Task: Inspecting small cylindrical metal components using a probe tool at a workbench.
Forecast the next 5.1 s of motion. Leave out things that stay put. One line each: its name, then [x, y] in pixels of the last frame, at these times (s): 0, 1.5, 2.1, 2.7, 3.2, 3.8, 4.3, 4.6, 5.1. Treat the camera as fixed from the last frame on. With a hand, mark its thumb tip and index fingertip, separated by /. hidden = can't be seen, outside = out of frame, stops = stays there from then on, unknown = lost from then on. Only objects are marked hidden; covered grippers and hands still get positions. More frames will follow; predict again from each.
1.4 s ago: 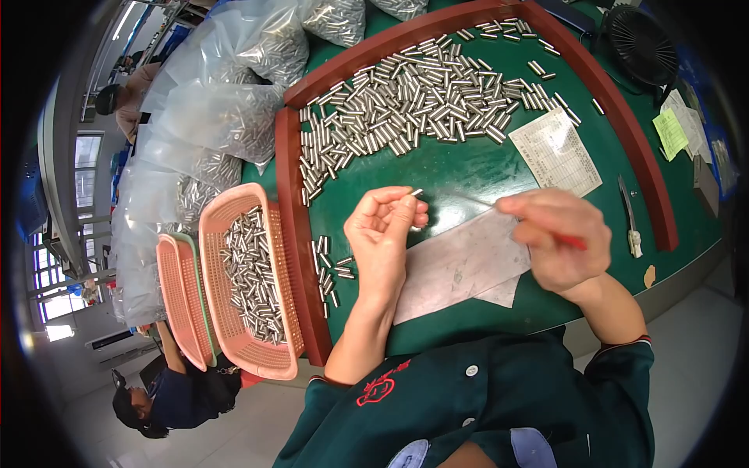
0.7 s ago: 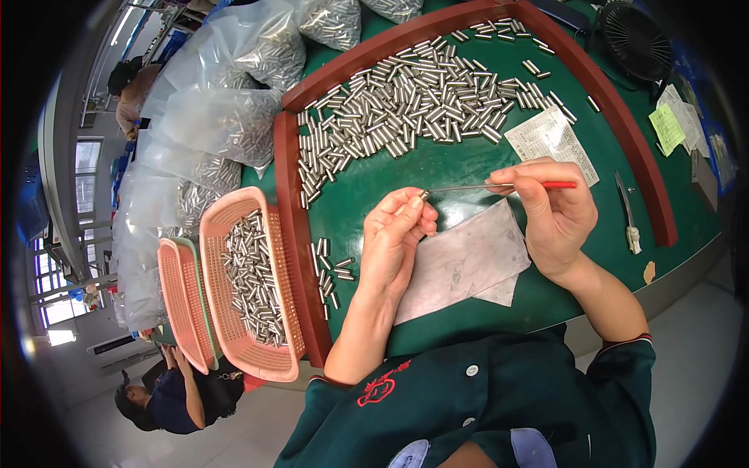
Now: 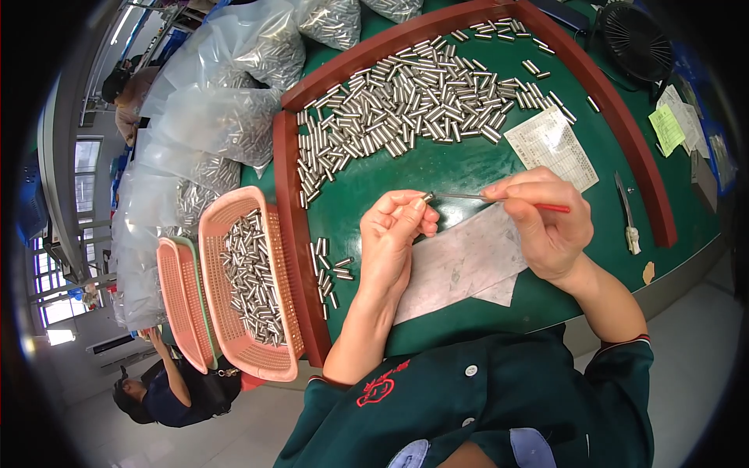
red-handled metal probe file: [501, 200] [490, 222] [481, 223] [509, 209] [503, 216] [511, 205] [505, 200] [514, 198] [504, 205]
small silver metal cylinder: [426, 199] [421, 197] [417, 195] [425, 199] [431, 200] [369, 266] [363, 256] [359, 249] [382, 227]
left hand: [416, 201]/[421, 196] [404, 194]/[419, 200] [415, 200]/[412, 194] [418, 202]/[422, 195] [423, 203]/[424, 195] [363, 272]/[357, 267] [362, 279]/[357, 280] [344, 247]/[358, 252] [364, 215]/[382, 227]
right hand: [493, 205]/[508, 195] [477, 237]/[491, 221] [474, 234]/[487, 218] [500, 218]/[516, 200] [485, 224]/[505, 206] [518, 202]/[522, 186] [516, 195]/[512, 178] [518, 192]/[516, 177] [508, 199]/[509, 190]

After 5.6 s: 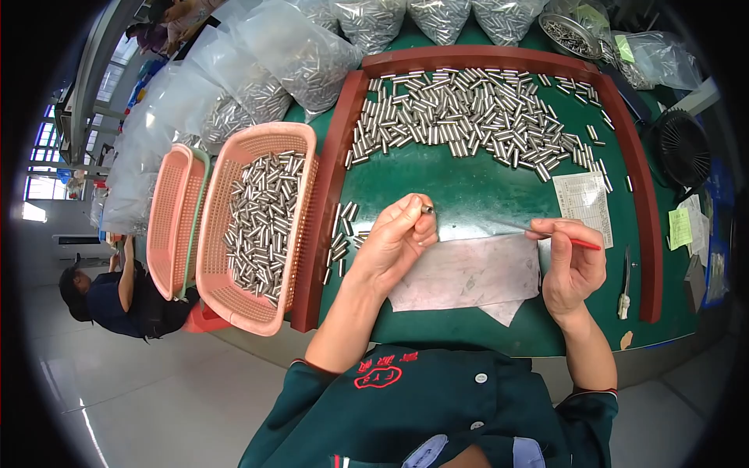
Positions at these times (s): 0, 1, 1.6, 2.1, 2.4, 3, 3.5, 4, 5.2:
red-handled metal probe file: [545, 233] [516, 244] [532, 232] [533, 232] [536, 227] [537, 227] [537, 234] [534, 239] [532, 241]
left hand: [413, 196]/[427, 209] [415, 194]/[426, 207] [404, 191]/[413, 224] [415, 195]/[428, 211] [422, 205]/[432, 189] [428, 208]/[438, 186] [254, 203]/[227, 176] [416, 133]/[405, 135] [416, 132]/[409, 118]
right hand: [551, 233]/[552, 225] [537, 265]/[529, 247] [550, 251]/[541, 235] [552, 249]/[541, 232] [554, 241]/[547, 229] [553, 240]/[547, 228] [546, 241]/[545, 234] [532, 248]/[537, 241] unknown

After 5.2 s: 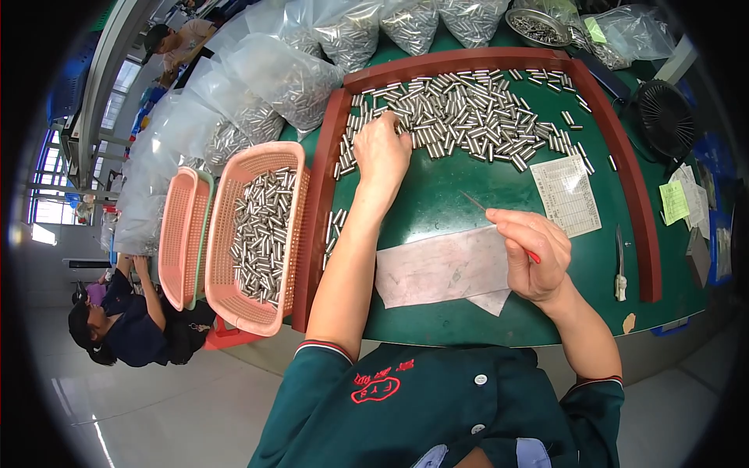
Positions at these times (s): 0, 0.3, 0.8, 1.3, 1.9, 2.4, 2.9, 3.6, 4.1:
red-handled metal probe file: [502, 224] [502, 225] [516, 211] [484, 220] [485, 222] [479, 227] [492, 225] stops
small silver metal cylinder: hidden [397, 127] [410, 160] [434, 185] [443, 195] [445, 195] [443, 194] [452, 202] [441, 193]
left hand: [398, 140]/[390, 128] [400, 139]/[391, 128] [407, 166]/[408, 150] [431, 191]/[430, 180] [440, 202]/[437, 193] [440, 201]/[438, 195] [436, 200]/[436, 193] [444, 206]/[444, 199] [441, 202]/[434, 191]

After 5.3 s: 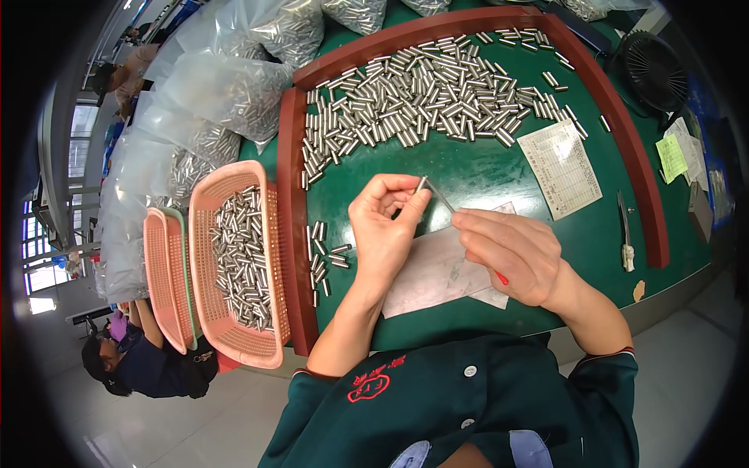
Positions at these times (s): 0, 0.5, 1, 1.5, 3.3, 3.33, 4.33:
red-handled metal probe file: [467, 228] [473, 242] [510, 201] [503, 200] [514, 200] [513, 200] [515, 206]
small silver metal cylinder: [420, 185] [416, 182] [430, 191] stops
left hand: [425, 194]/[418, 186] [421, 193]/[413, 184] [431, 200]/[430, 191] [432, 206]/[428, 199] [433, 208]/[431, 198] [433, 208]/[431, 198] [428, 197]/[440, 197]
right hand: [463, 251]/[468, 231] [467, 281]/[486, 258] [515, 209]/[522, 196] [506, 199]/[514, 193] [521, 194]/[527, 191] [519, 195]/[525, 192] [515, 211]/[522, 201]

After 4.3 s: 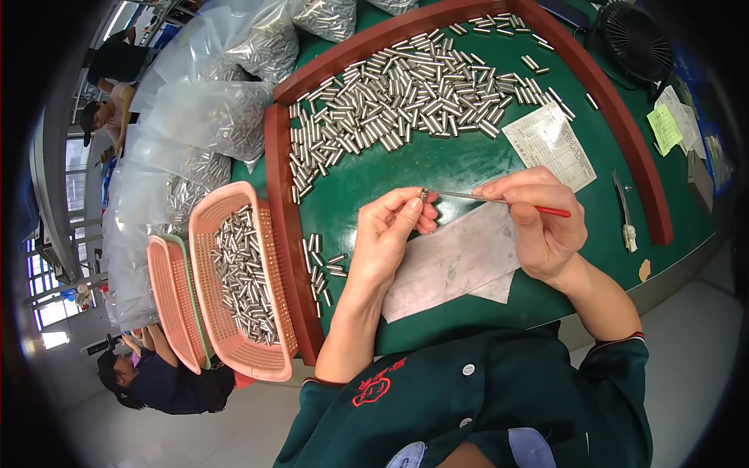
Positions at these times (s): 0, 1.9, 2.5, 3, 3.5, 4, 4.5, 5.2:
red-handled metal probe file: [501, 200] hidden [484, 220] [482, 197] [478, 215] [505, 193] [491, 192] [487, 198]
small silver metal cylinder: [424, 195] [433, 203] [425, 200] [409, 189] [407, 188] [370, 252] [359, 284] [352, 357]
left hand: [417, 199]/[430, 197] [427, 208]/[439, 209] [420, 206]/[430, 204] [410, 199]/[416, 193] [404, 196]/[409, 189] [366, 259]/[360, 248] [360, 282]/[356, 284] [332, 353]/[352, 355]

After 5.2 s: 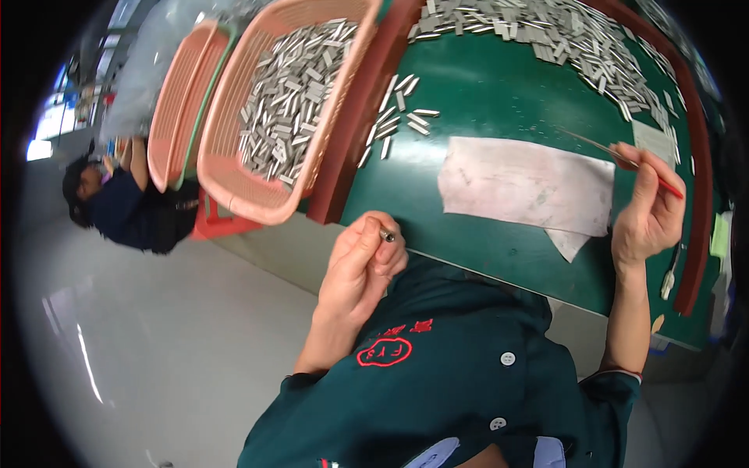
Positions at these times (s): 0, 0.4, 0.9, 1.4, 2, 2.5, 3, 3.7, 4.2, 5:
red-handled metal probe file: [624, 158] [613, 153] [618, 147] [607, 157] [557, 209] [489, 289] [521, 282] [524, 280] [550, 293] [706, 166]
small silver metal cylinder: [386, 235] [370, 254] [377, 248] [379, 247] [381, 252] [423, 235] [426, 231] [439, 221] [441, 225] [506, 134]
left hand: [364, 217]/[388, 232] [354, 244]/[367, 263] [364, 240]/[372, 259] [367, 241]/[378, 254] [366, 243]/[379, 260] [406, 223]/[421, 244] [409, 221]/[422, 240] [422, 208]/[435, 230] [424, 213]/[437, 234] [499, 118]/[512, 119]
right hand: [643, 168]/[643, 150] [648, 168]/[641, 151] [655, 164]/[647, 145] [644, 176]/[636, 153] [608, 250]/[607, 216] [502, 307]/[510, 294] [536, 300]/[542, 289] [538, 291]/[540, 279] [534, 300]/[553, 307] [709, 168]/[712, 156]

